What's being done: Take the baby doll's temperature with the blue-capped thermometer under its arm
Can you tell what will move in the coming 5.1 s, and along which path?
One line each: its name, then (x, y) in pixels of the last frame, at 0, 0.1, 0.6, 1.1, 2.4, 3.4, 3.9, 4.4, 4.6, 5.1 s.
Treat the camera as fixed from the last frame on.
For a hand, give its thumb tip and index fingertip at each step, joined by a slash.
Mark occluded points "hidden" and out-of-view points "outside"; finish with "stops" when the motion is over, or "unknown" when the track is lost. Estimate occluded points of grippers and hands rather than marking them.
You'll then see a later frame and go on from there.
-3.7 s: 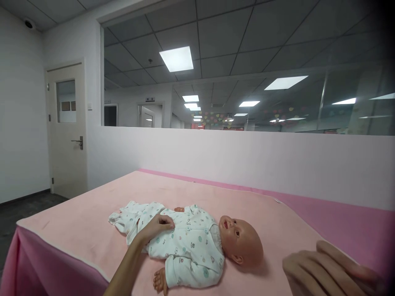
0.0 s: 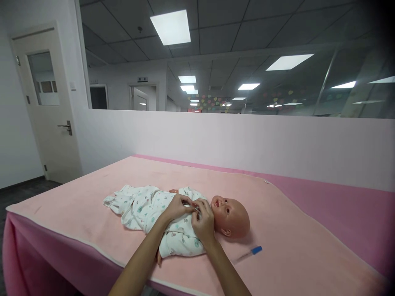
left hand: (195, 211)/(197, 208) (195, 210)/(198, 208) (195, 208)/(195, 206) (196, 207)/(196, 205) (192, 216)/(193, 207) (183, 211)/(183, 210) (183, 210)/(184, 209) (184, 211)/(189, 208) (183, 212)/(188, 208) (183, 207)/(185, 207)
right hand: (198, 212)/(191, 205) (199, 211)/(192, 204) (199, 210)/(191, 203) (200, 209)/(191, 200) (203, 210)/(194, 203) (188, 209)/(186, 210) stops

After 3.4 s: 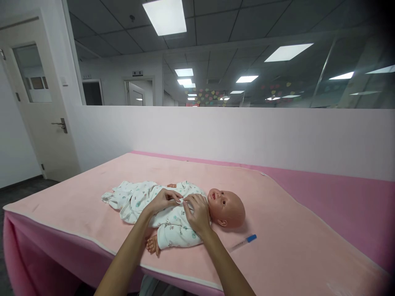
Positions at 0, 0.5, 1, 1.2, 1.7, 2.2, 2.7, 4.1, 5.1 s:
left hand: (180, 204)/(181, 203) (181, 203)/(182, 202) (182, 204)/(186, 201) (181, 205)/(186, 201) (181, 201)/(183, 200) (181, 203)/(184, 202) (182, 198)/(183, 201) (165, 204)/(164, 204) (166, 198)/(167, 199)

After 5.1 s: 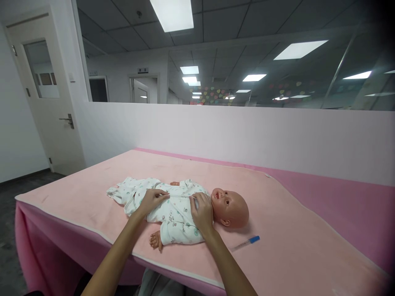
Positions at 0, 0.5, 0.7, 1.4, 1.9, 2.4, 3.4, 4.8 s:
left hand: (169, 195)/(170, 196) (170, 202)/(171, 202) (170, 201)/(170, 202) (170, 202)/(171, 201) (170, 202)/(168, 201) (170, 199)/(164, 196) (167, 198)/(165, 194) (190, 186)/(190, 190)
right hand: (193, 197)/(191, 200) (193, 197)/(191, 200) (193, 197)/(191, 200) (193, 197)/(191, 200) (192, 197)/(191, 200) (192, 197)/(191, 200) (193, 197)/(191, 200) (232, 221)/(223, 224)

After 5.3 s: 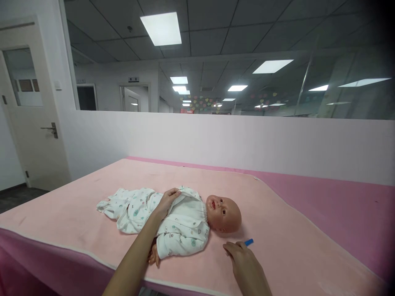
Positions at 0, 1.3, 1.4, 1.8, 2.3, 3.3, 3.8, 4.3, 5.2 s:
left hand: (181, 191)/(181, 195) (185, 195)/(184, 199) (185, 194)/(184, 198) (178, 189)/(178, 185) (181, 195)/(176, 195) (181, 194)/(174, 195) stops
right hand: (238, 253)/(225, 251) (191, 198)/(189, 201) (192, 198)/(188, 200) (195, 196)/(189, 194) (195, 203)/(189, 202) (191, 237)/(192, 216) (183, 210)/(180, 211) (190, 223)/(185, 226) (202, 197)/(197, 198)

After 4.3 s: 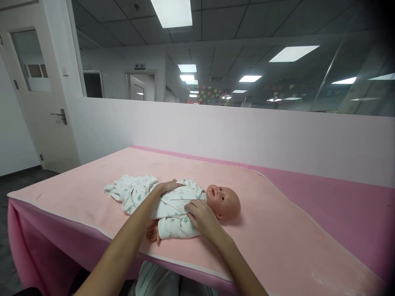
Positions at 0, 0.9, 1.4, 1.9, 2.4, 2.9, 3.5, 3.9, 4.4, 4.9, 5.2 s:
right hand: (192, 211)/(187, 212) (205, 187)/(200, 188) (243, 191)/(238, 193) (244, 190)/(239, 189) (230, 188)/(216, 192) (244, 189)/(239, 187) (234, 187)/(229, 194) (230, 193)/(226, 186) (230, 193)/(222, 188) (228, 193)/(221, 193) (231, 190)/(219, 195)

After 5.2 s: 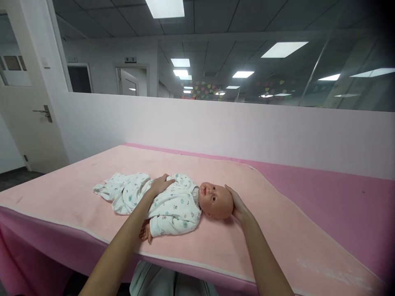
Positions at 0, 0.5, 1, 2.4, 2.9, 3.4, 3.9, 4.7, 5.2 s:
left hand: (174, 179)/(170, 180) (174, 180)/(170, 180) (174, 180)/(170, 181) (174, 179)/(170, 180) (174, 180)/(170, 180) (174, 180)/(170, 180) (170, 176)/(171, 174) (178, 197)/(182, 195) (172, 180)/(172, 181)
right hand: (223, 185)/(212, 189) (219, 189)/(209, 191) (222, 186)/(208, 189) (221, 185)/(207, 188) (219, 185)/(206, 189) (224, 184)/(211, 189) (248, 187)/(245, 185) (178, 188)/(174, 185) (181, 195)/(175, 193)

